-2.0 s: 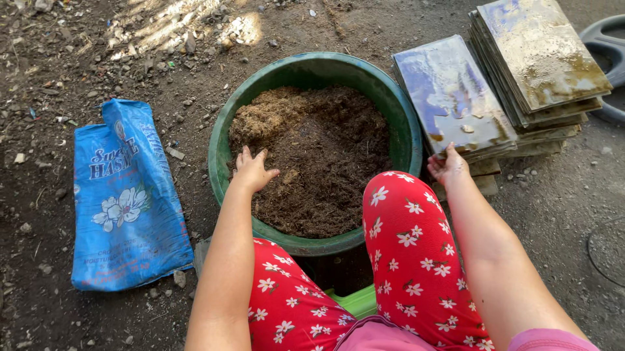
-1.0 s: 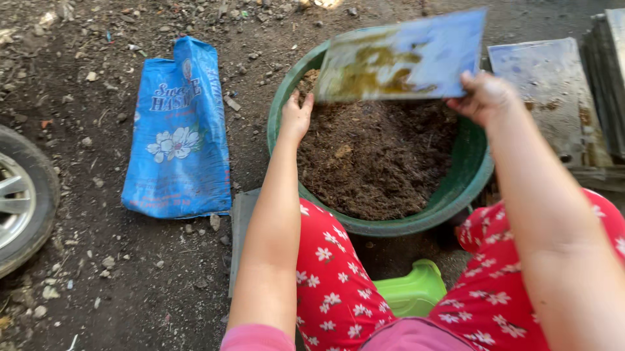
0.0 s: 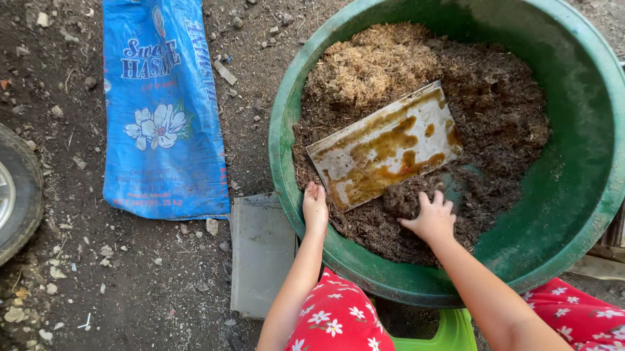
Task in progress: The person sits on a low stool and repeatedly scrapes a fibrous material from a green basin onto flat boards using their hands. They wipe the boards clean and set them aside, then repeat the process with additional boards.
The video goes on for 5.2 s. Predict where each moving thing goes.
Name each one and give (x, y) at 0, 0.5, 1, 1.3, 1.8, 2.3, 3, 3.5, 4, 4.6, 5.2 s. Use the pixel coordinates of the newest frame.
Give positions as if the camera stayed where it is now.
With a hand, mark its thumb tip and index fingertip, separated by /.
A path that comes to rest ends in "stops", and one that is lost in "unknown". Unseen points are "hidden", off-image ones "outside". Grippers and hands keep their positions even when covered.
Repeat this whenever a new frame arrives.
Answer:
stained rectangular metal sheet: (385, 145) (395, 136) (381, 161) (383, 157) (375, 166) (376, 169) (399, 155) (384, 156) (392, 157) (377, 165) (386, 162)
clump of brown fibre: (408, 198) (360, 177) (442, 132) (454, 131) (410, 127) (421, 115) (371, 151) (388, 132) (504, 86) (420, 120) (456, 105)
left hand: (321, 182)/(311, 175) (321, 179)/(321, 181) (317, 190)/(320, 200) (324, 189)/(328, 201) (312, 193)/(315, 204) (312, 193)/(317, 200) (310, 199)/(320, 199) (308, 195)/(325, 195) (318, 197)/(332, 195) (323, 196)/(333, 194) (317, 195)/(330, 197)
right hand: (400, 224)/(422, 193) (342, 203)/(361, 169) (418, 151)/(425, 144) (429, 148)/(439, 144) (393, 154)/(408, 144) (390, 130)/(406, 117) (364, 153)/(367, 131) (373, 141)/(375, 141) (475, 109)/(502, 75) (399, 132)/(405, 118) (437, 110)/(444, 97)

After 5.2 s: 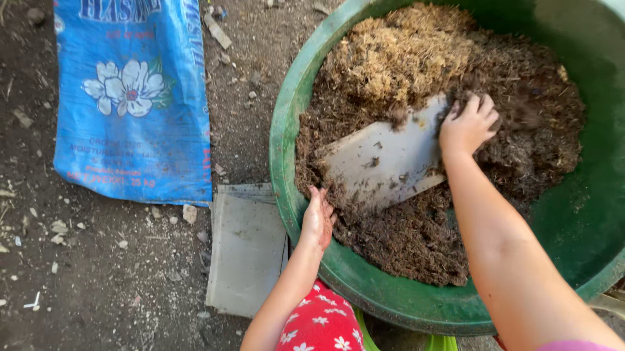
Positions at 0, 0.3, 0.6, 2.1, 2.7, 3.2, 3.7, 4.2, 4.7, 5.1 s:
stained rectangular metal sheet: (389, 158) (406, 150) (391, 155) (396, 156) (408, 150) (401, 152) (455, 127) (363, 138) (359, 142) (353, 155)
clump of brown fibre: (474, 107) (337, 158) (492, 128) (436, 141) (395, 198) (458, 201) (404, 204) (408, 206) (423, 148) (374, 144)
left hand: (311, 186)/(323, 187) (307, 186)/(316, 189) (308, 190)/(317, 193) (317, 189)/(322, 198) (314, 191)/(321, 191) (342, 164)/(330, 158) (418, 88)/(409, 68) (288, 105)/(304, 81) (319, 122)/(317, 105) (320, 128)/(313, 119)
right hand: (452, 110)/(462, 96) (324, 175)/(318, 164) (459, 125)/(466, 111) (424, 145)/(420, 140) (389, 212)/(381, 192) (435, 203)/(456, 185) (376, 224)/(393, 193) (384, 223)/(396, 194) (410, 160)/(422, 132) (354, 148)/(371, 129)

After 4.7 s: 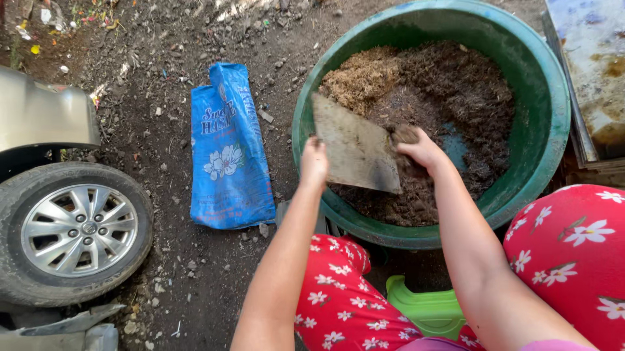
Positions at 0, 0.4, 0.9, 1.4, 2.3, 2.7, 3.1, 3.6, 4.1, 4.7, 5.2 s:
stained rectangular metal sheet: (355, 146) (353, 156) (353, 165) (339, 170) (343, 163) (361, 158) (364, 160) (348, 146) (363, 139) (376, 161) (381, 177)
clump of brown fibre: (404, 137) (367, 145) (365, 157) (370, 157) (378, 146) (327, 140) (336, 106) (364, 135) (389, 159) (381, 171) (403, 185)
left hand: (322, 140)/(321, 133) (319, 140)/(323, 144) (324, 154)/(332, 157) (312, 163)/(311, 164) (306, 151)/(307, 148) (309, 140)/(319, 143) (318, 142)/(317, 138) (322, 132)/(325, 131) (340, 116)/(341, 122) (334, 170)/(336, 171) (334, 191)/(335, 191)
right hand: (392, 145)/(404, 129) (351, 150)/(362, 137) (356, 153)/(368, 150) (364, 155)/(369, 150) (368, 138)/(383, 136) (320, 148)/(330, 128) (328, 120)/(336, 102) (358, 134)/(366, 128) (381, 155)/(392, 150) (375, 180)/(380, 162) (397, 198)/(408, 183)

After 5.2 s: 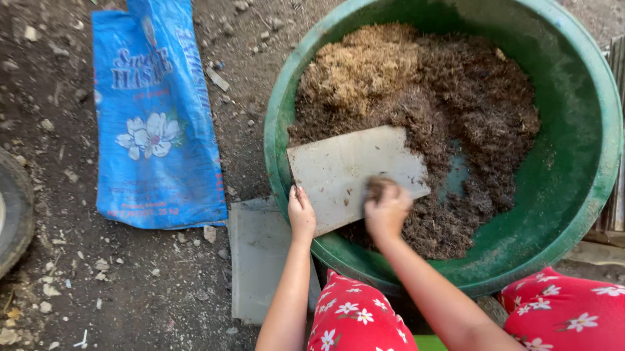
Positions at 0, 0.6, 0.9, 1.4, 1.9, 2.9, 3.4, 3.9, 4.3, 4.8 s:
stained rectangular metal sheet: (356, 175) (353, 184) (361, 182) (375, 179) (373, 161) (384, 191) (376, 185) (384, 171) (367, 178) (363, 176)
clump of brown fibre: (381, 189) (420, 147) (374, 141) (440, 181) (357, 148) (447, 145) (438, 152) (362, 179) (412, 200) (412, 197)
left hand: (301, 187)/(301, 184) (307, 200)/(303, 196) (320, 208)/(312, 209) (317, 211)/(313, 206) (328, 203)/(319, 202) (333, 206)/(314, 191) (328, 187)/(319, 178) (322, 168)/(317, 163) (314, 174)/(307, 168) (311, 176)/(300, 165)
right hand: (372, 202)/(386, 186) (406, 147)/(419, 145) (361, 145)/(372, 133) (434, 174)/(454, 173) (347, 151)/(355, 139) (434, 140)/(441, 135) (428, 157)/(438, 144) (345, 192)/(358, 167) (395, 201)/(412, 181) (391, 206)/(419, 184)

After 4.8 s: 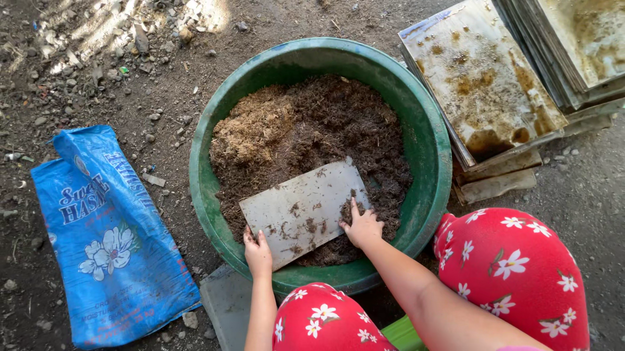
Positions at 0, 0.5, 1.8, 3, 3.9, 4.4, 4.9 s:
stained rectangular metal sheet: (305, 210) (306, 206) (321, 157) (254, 172) (223, 226) outside (243, 317)
left hand: (259, 229)/(248, 223) (254, 212)/(249, 211) (308, 163)/(303, 168) (226, 185)/(217, 181) (189, 224)/(180, 222) outside outside
right hand: (340, 224)/(354, 196) (328, 230)/(346, 203) (333, 173)/(332, 161) (316, 221)/(315, 214) (325, 237)/(327, 226) (345, 230)/(345, 223) (364, 138)/(360, 132)

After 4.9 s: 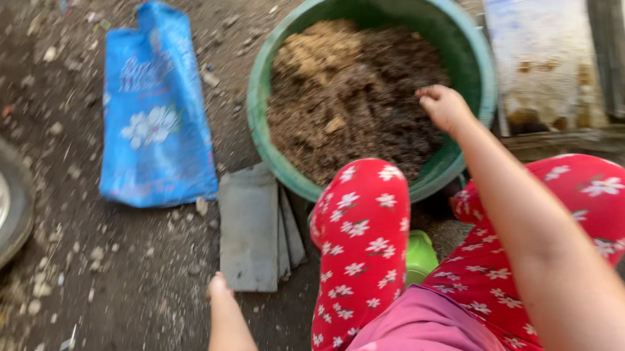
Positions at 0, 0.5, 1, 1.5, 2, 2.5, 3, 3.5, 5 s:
bunch of stained metal sheets: (542, 63) (542, 63) (542, 63) (552, 65) (553, 52) (511, 65) (438, 79) (352, 147) (363, 145)
left hand: (216, 264)/(211, 283) (316, 59)/(291, 37) (377, 111)/(365, 85) (384, 109)/(373, 85) (406, 119)/(397, 98) (442, 82)/(420, 90) (371, 89)/(357, 95) (305, 144)/(296, 138) (350, 131)/(350, 117)
right hand: (418, 97)/(415, 92) (623, 94)/(613, 97) (603, 133)/(592, 132) (592, 125)/(593, 138) (580, 120)/(578, 116) (467, 146)/(470, 136) (442, 115)/(441, 112) (366, 176)/(365, 177) (594, 134)/(591, 155)

